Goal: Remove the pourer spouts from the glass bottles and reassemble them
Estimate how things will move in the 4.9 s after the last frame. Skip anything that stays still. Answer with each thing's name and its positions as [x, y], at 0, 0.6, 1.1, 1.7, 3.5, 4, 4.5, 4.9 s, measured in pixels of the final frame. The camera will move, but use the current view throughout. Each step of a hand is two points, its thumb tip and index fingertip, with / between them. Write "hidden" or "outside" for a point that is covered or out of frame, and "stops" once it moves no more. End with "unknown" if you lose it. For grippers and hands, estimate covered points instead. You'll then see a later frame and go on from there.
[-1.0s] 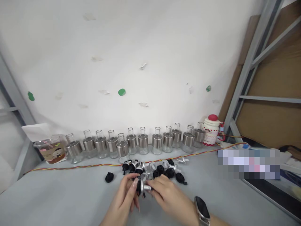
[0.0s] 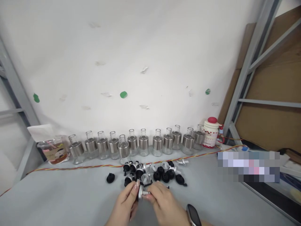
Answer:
black and silver pourer spout: [142, 193] [145, 197] [142, 196] [144, 191] [140, 197] [121, 171] [119, 175] [118, 178]
clear and silver pourer spout: hidden hidden hidden hidden hidden [145, 179] [144, 179] [141, 194]
left hand: [140, 183]/[141, 194] [142, 200]/[143, 201] [139, 188]/[140, 197] [139, 193]/[142, 191] [138, 178]/[137, 201] [122, 170]/[120, 175] [123, 170]/[120, 176] [146, 197]/[146, 191]
right hand: [149, 193]/[147, 201] [146, 208]/[148, 208] [146, 203]/[144, 199] [148, 179]/[147, 196] [148, 202]/[144, 196] [149, 176]/[152, 188] [148, 179]/[149, 187] [149, 192]/[144, 194]

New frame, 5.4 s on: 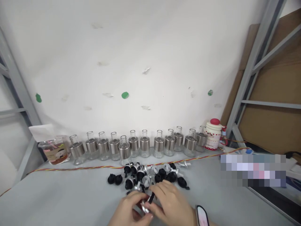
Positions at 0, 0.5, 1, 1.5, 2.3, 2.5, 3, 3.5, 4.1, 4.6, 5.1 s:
clear and silver pourer spout: [145, 207] [144, 206] [141, 206] [144, 218] [122, 179] [122, 183] stops
black and silver pourer spout: [129, 184] [129, 184] [129, 184] [129, 184] [129, 184] [129, 184] [130, 182] [129, 175] [144, 197] [144, 194] [144, 205]
left hand: [148, 217]/[151, 204] [153, 214]/[153, 207] [152, 217]/[148, 210] [152, 223]/[150, 221] [123, 167]/[122, 169] [120, 166]/[121, 170] [133, 182]/[132, 177] [130, 178]/[129, 171] [148, 207]/[146, 190] [141, 202]/[145, 187] [151, 203]/[153, 203]
right hand: [147, 201]/[149, 194] [150, 198]/[148, 189] [145, 199]/[147, 201] [148, 204]/[150, 207] [160, 174]/[155, 168] [160, 176]/[154, 171] [158, 179]/[152, 175] [156, 180]/[151, 177] [151, 181]/[151, 193] [150, 185]/[150, 190] [149, 193]/[151, 200]

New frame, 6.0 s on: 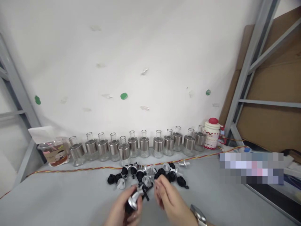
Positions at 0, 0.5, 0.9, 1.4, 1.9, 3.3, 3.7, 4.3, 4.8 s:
black and silver pourer spout: [133, 203] [138, 197] [144, 213] [144, 217] hidden [142, 194] [142, 199] [143, 196] [144, 195]
left hand: [137, 182]/[139, 205] [150, 196]/[147, 198] [155, 220]/[151, 214] unknown
right hand: [156, 182]/[157, 193] [155, 179]/[150, 168] [148, 203]/[148, 196] [145, 201]/[150, 205] [158, 172]/[155, 178] [148, 187]/[148, 198] [147, 204]/[149, 217] [151, 203]/[147, 206] [148, 186]/[152, 206]

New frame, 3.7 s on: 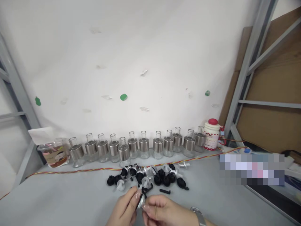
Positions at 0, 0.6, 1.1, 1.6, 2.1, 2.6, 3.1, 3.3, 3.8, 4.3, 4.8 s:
black and silver pourer spout: [141, 200] [143, 198] [143, 196] [143, 197] [141, 196] [123, 173] hidden hidden hidden hidden hidden
black and silver pourer spout: [139, 177] [139, 177] [139, 177] [139, 177] [139, 177] [139, 177] [139, 177] [139, 177] [139, 177] [136, 179] [132, 181]
left hand: [142, 193]/[139, 206] [143, 191]/[141, 203] [138, 201]/[143, 195] [141, 196]/[142, 204] [139, 187]/[139, 203] [122, 173]/[120, 174] [136, 188]/[136, 183] [133, 183]/[139, 176] [133, 186]/[143, 174] [132, 185]/[140, 180] [133, 184]/[136, 174]
right hand: [147, 206]/[148, 219] [151, 204]/[147, 207] [148, 188]/[152, 208] [148, 194]/[153, 202] [149, 200]/[150, 208] [159, 173]/[156, 174] [162, 173]/[158, 164] [162, 172]/[157, 168] [160, 177]/[153, 175] [158, 179]/[151, 177] [158, 180]/[151, 178]

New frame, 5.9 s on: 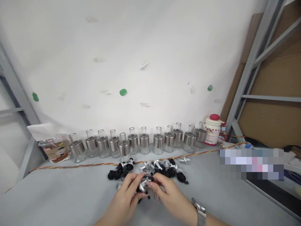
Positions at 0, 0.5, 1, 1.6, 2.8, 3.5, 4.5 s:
black and silver pourer spout: [142, 186] [143, 185] [137, 179] [140, 180] [144, 186] [148, 188] [146, 191]
left hand: [140, 192]/[146, 175] [140, 190]/[147, 175] [134, 181]/[139, 169] [140, 186]/[140, 173] [146, 195]/[146, 177] [147, 197]/[144, 179] [145, 191]/[145, 199]
right hand: [149, 182]/[154, 190] [151, 177]/[157, 188] [152, 175]/[158, 189] [157, 171]/[152, 163] [164, 159]/[161, 166] [149, 175]/[153, 188] [149, 180]/[151, 192]

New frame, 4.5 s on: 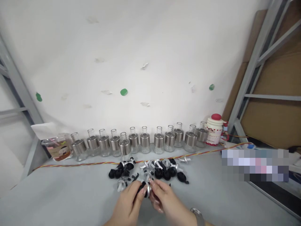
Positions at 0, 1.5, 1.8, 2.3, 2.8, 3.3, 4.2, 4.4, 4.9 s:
black and silver pourer spout: [146, 190] [130, 185] [130, 185] hidden hidden hidden hidden hidden hidden
black and silver pourer spout: [129, 166] [122, 168] [124, 167] [141, 181] [146, 193] [146, 190] [145, 181] [147, 189] [146, 184]
left hand: [145, 189]/[145, 197] [123, 168]/[123, 161] [124, 168]/[127, 161] [139, 187]/[142, 170] [142, 199]/[149, 178] [143, 197]/[150, 182] [145, 189]/[143, 168] [145, 197]/[144, 171] [143, 186]/[145, 194]
right hand: [149, 179]/[151, 191] [159, 171]/[153, 164] [159, 173]/[153, 167] [151, 182]/[149, 179] [151, 182]/[155, 190] [152, 179]/[157, 190] [157, 172]/[153, 164] [154, 176]/[151, 174] [153, 176]/[156, 187]

